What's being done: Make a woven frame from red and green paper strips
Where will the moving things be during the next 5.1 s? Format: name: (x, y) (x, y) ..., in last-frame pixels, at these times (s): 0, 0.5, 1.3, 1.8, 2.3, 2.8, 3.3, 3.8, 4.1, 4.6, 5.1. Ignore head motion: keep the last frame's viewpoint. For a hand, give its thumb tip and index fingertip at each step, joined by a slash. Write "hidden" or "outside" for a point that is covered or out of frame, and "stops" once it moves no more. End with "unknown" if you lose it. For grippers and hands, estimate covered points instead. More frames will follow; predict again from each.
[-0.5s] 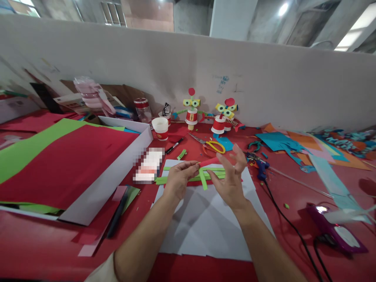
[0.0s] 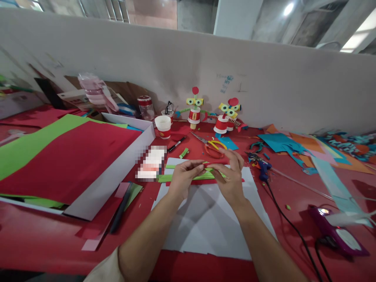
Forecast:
interwoven red and green paper strips: (207, 166) (208, 165) (206, 167) (206, 166) (204, 167) (206, 170) (197, 165) (202, 168) (203, 167) (206, 165) (207, 164)
left hand: (206, 166)/(203, 162) (208, 170)/(207, 162) (204, 169)/(200, 159) (209, 169)/(205, 162) (205, 166)/(203, 162) (207, 169)/(205, 165) (199, 164)/(196, 162) (203, 167)/(202, 164) (205, 166)/(204, 161) (206, 166)/(204, 159) (208, 173)/(208, 161)
right hand: (212, 167)/(208, 166) (211, 167)/(211, 166) (206, 170)/(205, 167) (206, 169)/(206, 167) (208, 169)/(205, 168) (210, 166)/(209, 171) (216, 166)/(213, 160) (207, 172)/(201, 171) (209, 171)/(202, 170) (210, 168)/(207, 167) (210, 167)/(213, 162)

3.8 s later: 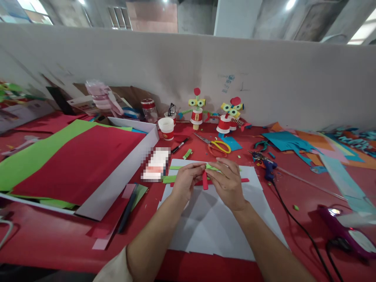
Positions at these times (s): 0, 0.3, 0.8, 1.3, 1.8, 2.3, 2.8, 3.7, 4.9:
left hand: (207, 168)/(205, 165) (208, 167)/(208, 162) (209, 167)/(208, 160) (212, 174)/(211, 162) (211, 172)/(210, 161) (212, 171)/(210, 160) (210, 169)/(206, 158) (206, 168)/(197, 164) (209, 169)/(206, 162)
right hand: (211, 173)/(205, 172) (212, 172)/(205, 171) (213, 169)/(210, 168) (214, 168)/(217, 163) (213, 168)/(213, 167) (213, 169)/(214, 169) (211, 169)/(213, 168) (207, 169)/(207, 171) (211, 170)/(213, 167)

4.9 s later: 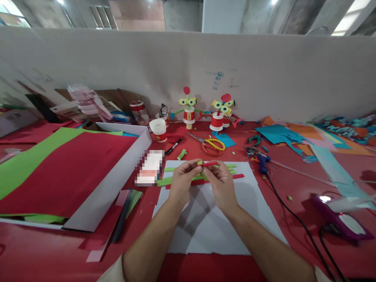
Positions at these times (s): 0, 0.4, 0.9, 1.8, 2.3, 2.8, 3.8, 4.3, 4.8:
left hand: (203, 168)/(199, 160) (202, 167)/(199, 160) (203, 166)/(200, 161) (202, 169)/(200, 164) (205, 171)/(201, 167) (206, 170)/(203, 165) (206, 173)/(206, 165) (202, 167)/(198, 163) (204, 167)/(201, 165)

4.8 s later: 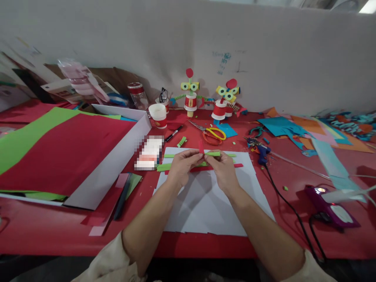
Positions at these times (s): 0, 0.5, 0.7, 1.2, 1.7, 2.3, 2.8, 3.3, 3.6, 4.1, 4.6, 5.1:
left hand: (205, 155)/(201, 152) (204, 155)/(203, 154) (205, 157)/(204, 154) (205, 160)/(206, 156) (203, 160)/(197, 146) (205, 160)/(199, 146) (206, 156)/(203, 151) (208, 158)/(207, 154) (206, 157)/(207, 152) (207, 157)/(206, 150) (206, 155)/(204, 152) (199, 151)/(197, 151)

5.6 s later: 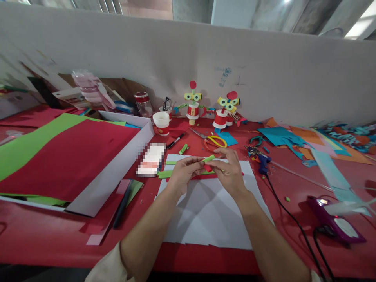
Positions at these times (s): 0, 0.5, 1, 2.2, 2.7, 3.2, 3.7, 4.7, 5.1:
right hand: (212, 163)/(204, 164) (210, 163)/(207, 161) (210, 164)/(210, 164) (204, 164)/(208, 161) (205, 165)/(203, 162) (206, 165)/(204, 164) (204, 165)/(201, 164) (209, 162)/(210, 155) (209, 161)/(209, 154)

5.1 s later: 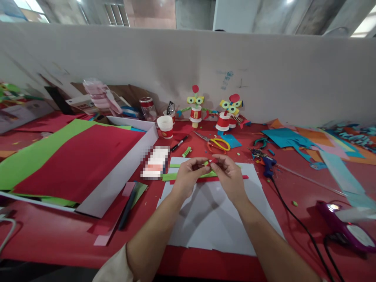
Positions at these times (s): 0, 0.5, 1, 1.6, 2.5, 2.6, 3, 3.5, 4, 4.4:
left hand: (212, 169)/(208, 160) (210, 168)/(206, 161) (213, 168)/(210, 166) (209, 168)/(204, 167) (209, 170)/(206, 170) (209, 171)/(204, 171) (209, 167)/(205, 167) (212, 169)/(207, 168) (212, 170)/(214, 168) (212, 168)/(212, 168)
right hand: (212, 164)/(212, 157) (210, 163)/(209, 166) (209, 165)/(209, 166) (206, 170)/(205, 163) (209, 170)/(206, 167) (208, 171)/(205, 169) (213, 167)/(209, 163) (211, 169)/(210, 167) stops

